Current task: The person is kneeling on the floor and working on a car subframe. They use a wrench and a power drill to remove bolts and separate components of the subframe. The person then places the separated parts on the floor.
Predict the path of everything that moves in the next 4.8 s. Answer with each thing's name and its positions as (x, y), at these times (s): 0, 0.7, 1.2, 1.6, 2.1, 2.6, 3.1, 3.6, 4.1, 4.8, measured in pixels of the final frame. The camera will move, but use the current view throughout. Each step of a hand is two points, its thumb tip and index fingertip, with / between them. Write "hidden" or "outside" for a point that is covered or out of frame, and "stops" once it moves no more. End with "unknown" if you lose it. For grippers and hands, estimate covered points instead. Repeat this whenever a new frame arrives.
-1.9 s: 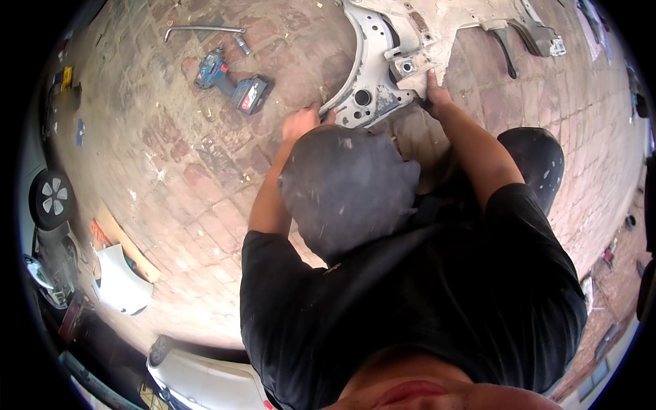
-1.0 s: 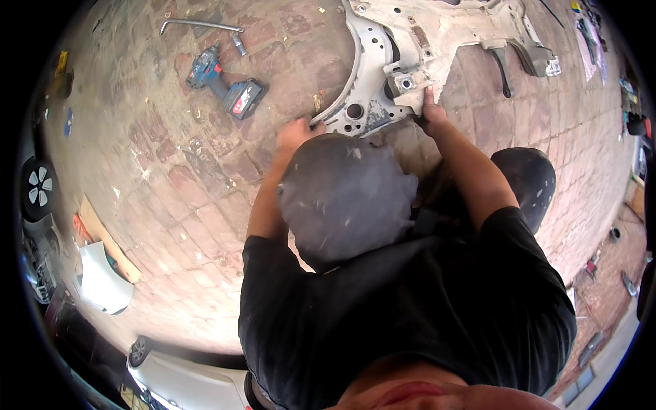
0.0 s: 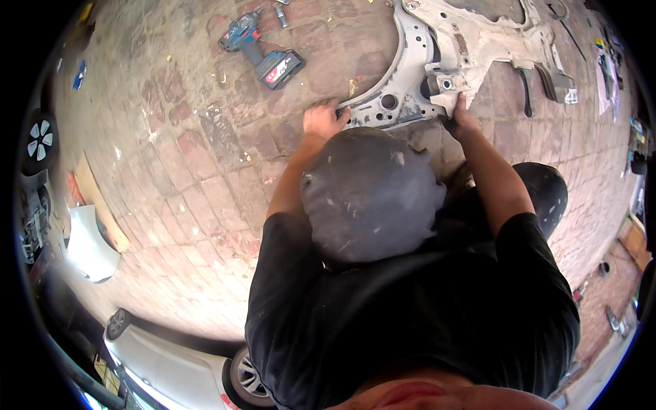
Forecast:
pale metal car subframe: (487, 43) (487, 43) (487, 43) (487, 43) (498, 41) (501, 42) (539, 69) (523, 85) (534, 88) (526, 82)
silver curved control arm: (402, 82) (393, 83) (378, 81) (367, 83) (351, 87) (361, 89) (397, 116) (369, 107) (370, 94) (373, 88)
left hand: (348, 108)/(336, 107) (336, 108)/(326, 103) (317, 110)/(309, 101) (309, 107)/(301, 100) (306, 113)/(298, 112) (299, 119)/(276, 123) (281, 141)/(251, 158) (213, 132)/(204, 163) (188, 193)/(172, 176) (237, 168)/(201, 176)
right hand: (463, 92)/(446, 99) (453, 89)/(439, 100) (447, 89)/(433, 104) (499, 84)/(507, 86) (513, 101)/(520, 99) (516, 101)/(518, 102) (560, 112)/(563, 115) (583, 97)/(586, 97) (581, 82)/(584, 90) (575, 70)/(582, 84)

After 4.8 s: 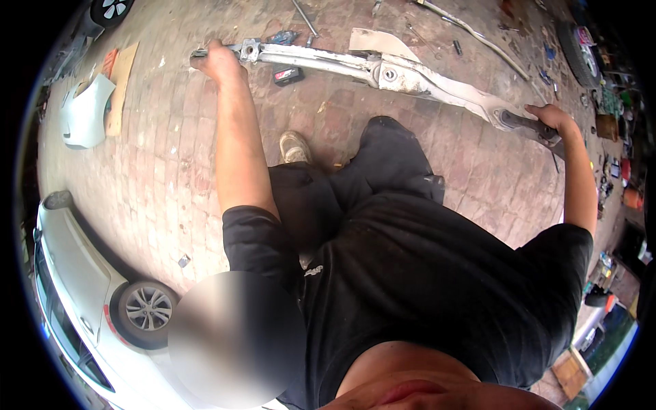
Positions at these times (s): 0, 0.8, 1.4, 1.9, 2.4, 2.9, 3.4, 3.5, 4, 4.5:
pale metal car subframe: (446, 90) (456, 102) (413, 93) (418, 93) (428, 89) (460, 72) (458, 69) (472, 72) (468, 62) (471, 57)
silver curved control arm: (308, 58) (324, 49) (347, 61) (348, 64) (317, 53) (311, 29) (292, 34) (313, 40) (298, 35) (307, 41)
left hand: (217, 41)/(203, 48) (229, 35)/(217, 43) (235, 28)/(219, 43) (232, 49)/(216, 74) (224, 53)/(205, 73) (218, 15)/(203, 23) (201, 22)/(200, 25) (212, 47)/(212, 49) (201, 31)/(208, 34) (203, 48)/(212, 49)
right hand: (525, 105)/(538, 127) (391, 88)/(415, 51) (398, 70)/(423, 42) (403, 64)/(429, 31) (397, 61)/(423, 24) (390, 50)/(414, 15) (383, 50)/(407, 15) (394, 49)/(419, 16) (392, 50)/(415, 18) (391, 49)/(412, 15)

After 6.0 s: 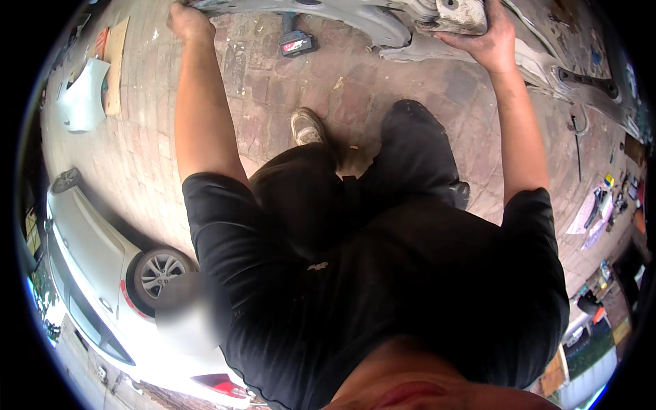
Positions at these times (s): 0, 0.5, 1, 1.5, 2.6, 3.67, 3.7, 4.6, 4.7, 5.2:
pale metal car subframe: (525, 59) (520, 62) (535, 71) (531, 67) (463, 32) (455, 46) (450, 41) (449, 18) (460, 23) (451, 23)
silver curved control arm: (328, 8) (323, 21) (337, 41) (332, 54) (331, 70) (316, 65) (313, 65) (320, 62) (337, 67) (319, 63)
left hand: (182, 2)/outside (172, 38)/(180, 34) (266, 73)/(240, 67) (244, 85)/(231, 72) (289, 83)/(280, 66) (276, 81)/(268, 62) (274, 81)/(265, 64) (280, 79)/(264, 64) (288, 81)/(271, 64) (281, 81)/(273, 65)
right hand: (445, 36)/outside (448, 46)/(480, 4) (441, 41)/outside (448, 65)/(479, 15) (461, 73)/(498, 15) (454, 82)/(492, 23) (451, 77)/(487, 18) (454, 47)/outside (465, 56)/(501, 4) (455, 53)/(493, 3)

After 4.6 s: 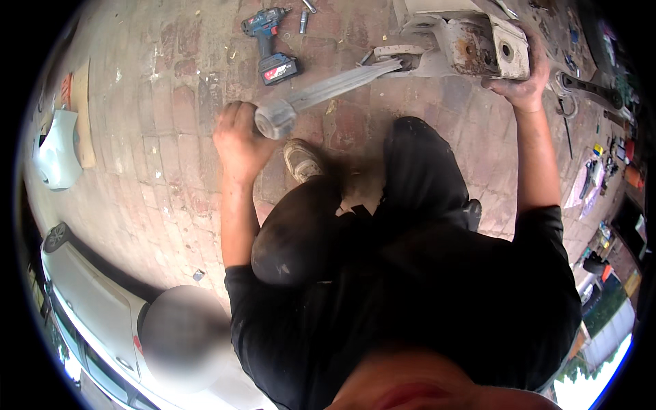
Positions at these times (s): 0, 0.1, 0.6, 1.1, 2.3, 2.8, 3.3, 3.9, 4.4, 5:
pale metal car subframe: (474, 49) (486, 57) (478, 57) (474, 81) (485, 73) (479, 90) (477, 91) (493, 93) (482, 86) (483, 81)
silver curved control arm: (318, 93) (339, 97) (316, 92) (309, 96) (237, 145) (223, 160) (238, 163) stops
left hand: (283, 125)/(262, 111) (293, 126)/(271, 111) (283, 125)/(270, 106) (276, 125)/(263, 104) (231, 191)/(217, 191) (223, 198)/(209, 200) (323, 154)/(327, 128) (429, 121)/(426, 95) (398, 112)/(390, 96) (412, 116)/(421, 86)
right hand: (482, 86)/(518, 26) (494, 98)/(527, 36) (486, 96)/(520, 35) (472, 121)/(511, 60) (497, 123)/(536, 59) (495, 164)/(539, 99) (490, 156)/(534, 96) (514, 111)/(528, 87) (523, 99)/(528, 90) (506, 153)/(532, 78)

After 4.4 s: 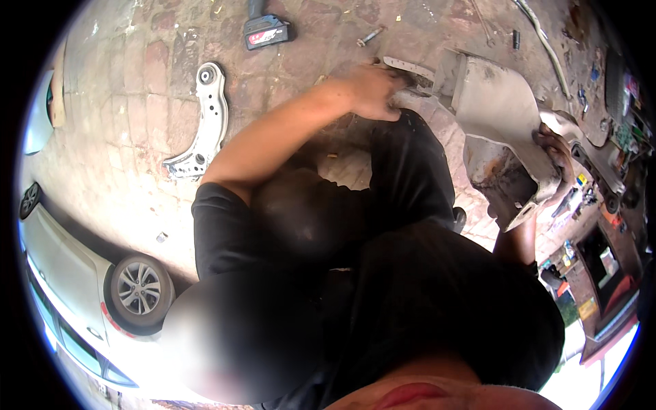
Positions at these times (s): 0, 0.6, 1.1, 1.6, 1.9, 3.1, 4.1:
pale metal car subframe: (497, 118) (501, 113) (502, 112) (496, 112) (497, 114) (574, 173) (573, 148)
left hand: (394, 110)/(388, 88) (408, 117)/(426, 85) (385, 104)/(402, 87) (381, 99)/(390, 80) (306, 162)/(303, 156) (542, 159)/(557, 113) (540, 44)/(502, 31)
right hand: (540, 159)/(546, 149) (502, 203)/(558, 144) (497, 200)/(559, 144) (527, 173)/(556, 132) (496, 194)/(557, 135) (470, 147)/(538, 97) (604, 163)/(621, 173)

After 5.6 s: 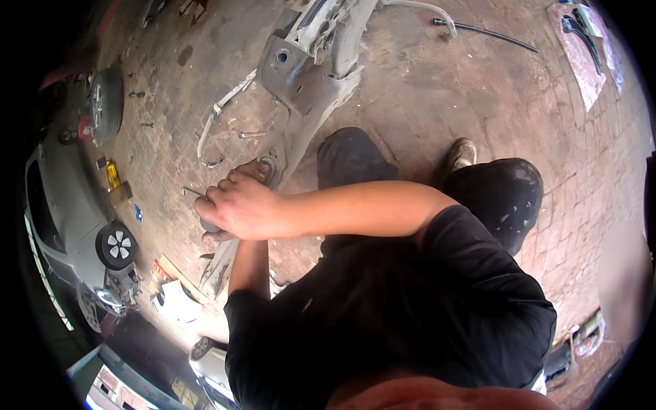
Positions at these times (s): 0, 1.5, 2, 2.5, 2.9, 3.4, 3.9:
pale metal car subframe: (289, 133) (288, 149) (282, 163) (286, 150) (289, 142) (299, 150) (298, 147)
right hand: (220, 226)/(211, 202) outside (472, 44)/(480, 27) (482, 54)/(484, 47) outside outside outside

